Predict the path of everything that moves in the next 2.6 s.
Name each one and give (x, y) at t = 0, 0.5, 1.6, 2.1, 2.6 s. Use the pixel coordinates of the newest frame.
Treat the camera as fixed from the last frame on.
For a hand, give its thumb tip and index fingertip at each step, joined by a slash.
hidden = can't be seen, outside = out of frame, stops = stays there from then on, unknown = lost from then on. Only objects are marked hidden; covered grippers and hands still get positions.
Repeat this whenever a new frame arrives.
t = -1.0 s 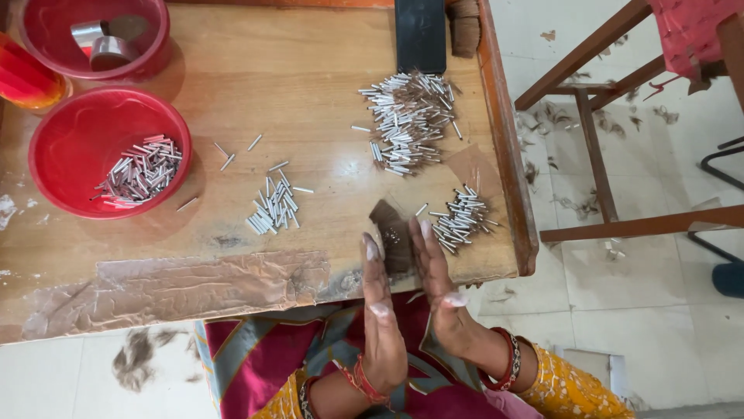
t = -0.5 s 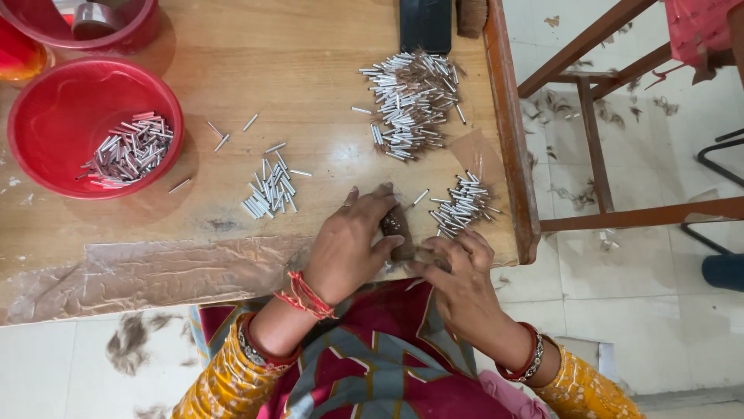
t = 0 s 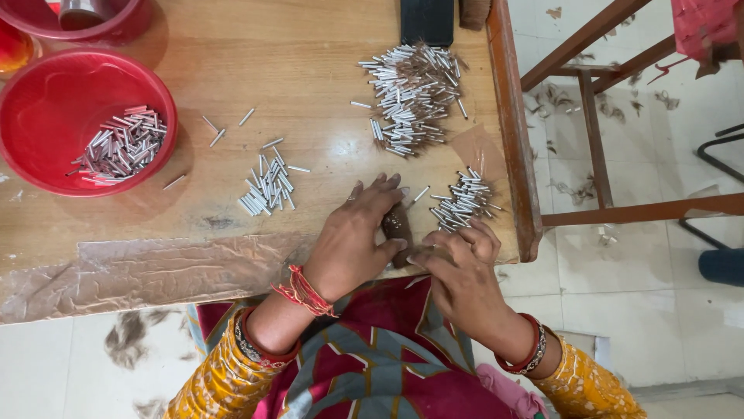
small tuft of brown hair: hidden hidden (398, 265) (408, 287) (419, 282)
left hand: (396, 244)/(401, 193) (399, 254)/(406, 191) (382, 279)/(373, 265) (399, 299)/(399, 295) (388, 286)/(392, 282)
right hand: (437, 271)/(416, 260) (421, 274)/(411, 265) (416, 295)/(409, 277) (416, 313)/(417, 285) (434, 299)/(420, 289)

